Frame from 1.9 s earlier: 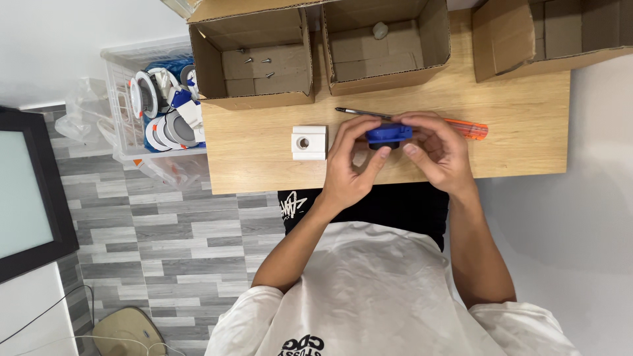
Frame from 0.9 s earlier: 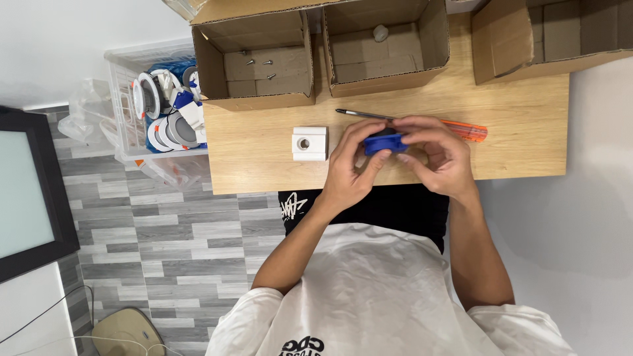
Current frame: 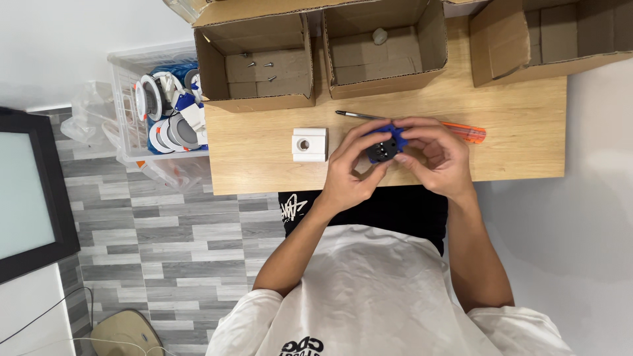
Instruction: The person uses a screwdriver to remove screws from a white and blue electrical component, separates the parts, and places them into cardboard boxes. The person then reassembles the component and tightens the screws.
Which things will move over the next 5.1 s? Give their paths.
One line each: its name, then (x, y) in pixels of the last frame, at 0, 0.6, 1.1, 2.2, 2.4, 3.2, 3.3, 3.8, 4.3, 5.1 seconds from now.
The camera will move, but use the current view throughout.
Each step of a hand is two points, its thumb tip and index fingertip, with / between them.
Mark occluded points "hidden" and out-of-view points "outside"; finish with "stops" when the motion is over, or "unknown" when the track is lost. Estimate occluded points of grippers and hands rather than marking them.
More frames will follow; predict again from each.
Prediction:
blue socket cover with black insert: (386, 145) (337, 83) hidden hidden hidden hidden hidden hidden hidden hidden
white plastic socket housing: (310, 144) (310, 144) (310, 144) (357, 144) (371, 141) (367, 146) (367, 144) (363, 141) (363, 141) (369, 144)
left hand: (392, 158)/(390, 131) (366, 129)/(331, 70) unknown
right hand: (395, 156)/(402, 132) (402, 160)/(395, 141) (395, 159)/(388, 149) (363, 166)/(370, 112) (374, 167)/(386, 109) (388, 157)/(385, 110) (380, 156)/(383, 109) (370, 172)/(381, 115) (369, 169)/(378, 119) (373, 171)/(382, 122)

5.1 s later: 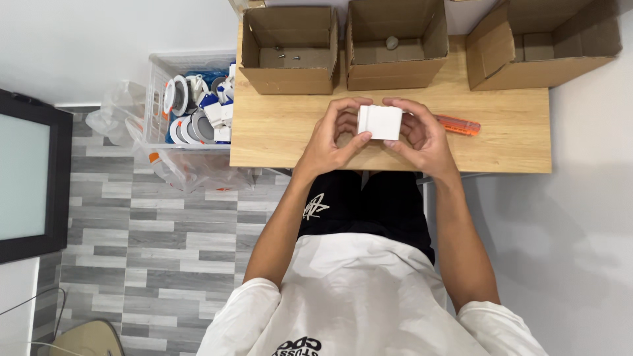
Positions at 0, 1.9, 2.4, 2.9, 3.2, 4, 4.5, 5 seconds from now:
white plastic socket housing: (380, 123) outside outside outside outside outside outside hidden
white and blue electrical socket: (228, 113) (228, 113) (228, 113) (228, 113) (229, 112) (200, 102) (351, 134) (361, 140)
small round translucent plug: hidden hidden hidden hidden hidden hidden (367, 125) (371, 137)
left hand: (372, 136)/(359, 105) (362, 126)/(358, 116) (338, 158)/(338, 151) (208, 100)/(200, 97) (240, 117)/(225, 102) (216, 111)/(180, 86) (352, 157)/(331, 120) (365, 149)/(363, 122)

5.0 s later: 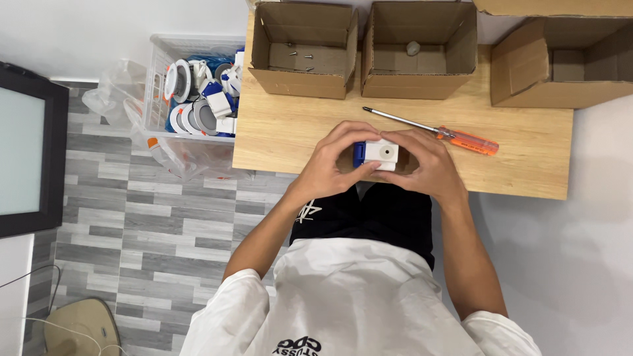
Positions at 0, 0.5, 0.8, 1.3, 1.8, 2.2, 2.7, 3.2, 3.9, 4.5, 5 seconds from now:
white and blue electrical socket: (376, 154) (376, 156) (377, 154) (378, 156) (378, 155) (380, 153) (385, 157) (391, 152) (380, 153) stops
small round translucent plug: (388, 152) (389, 152) (388, 152) (388, 152) (388, 152) (388, 151) (389, 150) (390, 138) (392, 118) hidden hidden
left hand: (380, 166)/(381, 137) (393, 159)/(392, 146) (395, 168)/(388, 142) (395, 167)/(389, 144) (392, 164)/(395, 139) (395, 158)/(392, 143) (389, 158)/(402, 147) (402, 162)/(390, 143) (401, 129)/(399, 119) (399, 142)/(410, 125) (378, 157)/(392, 138)
right hand: (374, 172)/(381, 135) (372, 170)/(384, 137) (378, 168)/(387, 138) (378, 167)/(386, 137) (376, 168)/(385, 137) (374, 169)/(385, 137) (376, 168)/(390, 139) (375, 169)/(387, 140) (375, 170)/(387, 137) (384, 177)/(397, 134) (449, 150)/(468, 127)

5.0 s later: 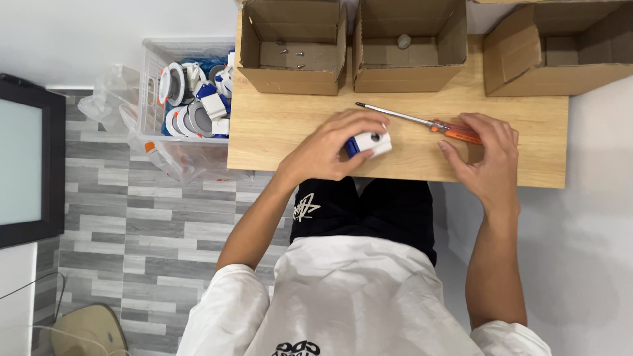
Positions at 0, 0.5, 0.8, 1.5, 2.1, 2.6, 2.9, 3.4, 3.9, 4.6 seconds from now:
white and blue electrical socket: (369, 144) (355, 140) (358, 138) (362, 138) stops
orange-handled screwdriver: (428, 124) (429, 125) (466, 144) (462, 172) stops
left hand: (370, 153)/(383, 132) (359, 162)/(345, 130) (367, 157)/(353, 139) (376, 157)/(354, 139) stops
right hand: (442, 143)/(460, 119) (448, 142)/(456, 132) (491, 157)/(510, 154) (502, 178)/(513, 178) (500, 173)/(498, 174) (488, 185)/(500, 175) (496, 169)/(486, 164) (488, 185)/(504, 173) (495, 172)/(492, 171) (497, 174)/(493, 170)

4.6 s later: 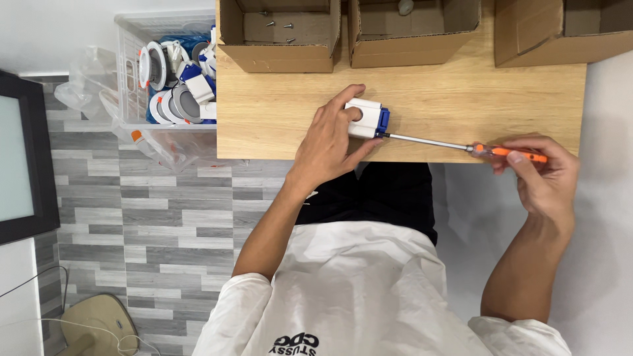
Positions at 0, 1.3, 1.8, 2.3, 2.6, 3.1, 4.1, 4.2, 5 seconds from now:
white and blue electrical socket: (368, 119) (367, 117) (367, 118) (366, 118) (365, 119) (365, 119) (365, 124) (365, 129) (363, 139)
orange-handled screwdriver: (467, 148) (468, 150) (468, 152) (470, 155) (475, 160) (484, 160) (489, 148) (486, 147) (470, 161)
small metal screw: hidden (381, 133) (382, 135) (381, 135) (381, 139) (348, 106) (268, 28) stops
left hand: (380, 139)/(356, 120) (380, 139)/(355, 120) (380, 139)/(355, 119) (380, 139)/(355, 120) (383, 144)/(369, 116) (350, 114)/(359, 117) (386, 151)/(377, 106) (385, 154)/(377, 111) (382, 161)/(381, 138)
right hand: (509, 152)/(505, 147) (519, 143)/(502, 154) (504, 168)/(519, 144) (504, 174)/(514, 171) (510, 179)/(522, 178) (519, 181)/(532, 181) (552, 159)/(538, 156) (550, 159)/(535, 157) (536, 164)/(523, 161)

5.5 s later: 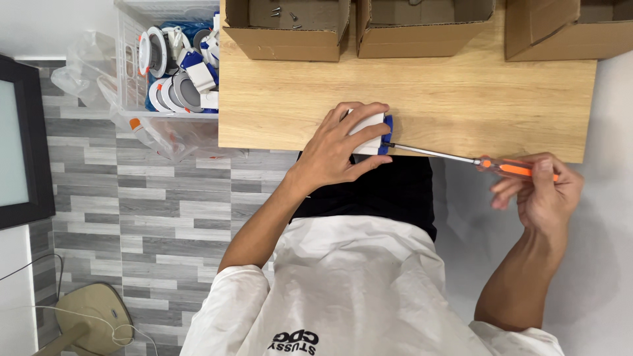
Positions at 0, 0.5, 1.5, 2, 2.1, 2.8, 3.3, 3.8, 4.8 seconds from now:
white and blue electrical socket: (370, 133) (370, 134) (371, 132) (371, 129) (371, 128) (368, 109) stops
orange-handled screwdriver: (475, 161) (471, 161) (474, 155) (475, 151) (478, 150) (470, 138) stops
left hand: (390, 156)/(388, 133) (389, 157)/(388, 134) (395, 152)/(388, 130) (395, 147)/(388, 124) (396, 145)/(388, 122) (392, 126)/(391, 97) stops
right hand: (543, 157)/(513, 172) (516, 162)/(504, 168) (509, 171)/(522, 161) (521, 147)/(516, 148) (521, 154)/(523, 145) (509, 141)/(506, 133) (520, 126)/(501, 133) (505, 159)/(523, 123) (512, 149)/(516, 134)

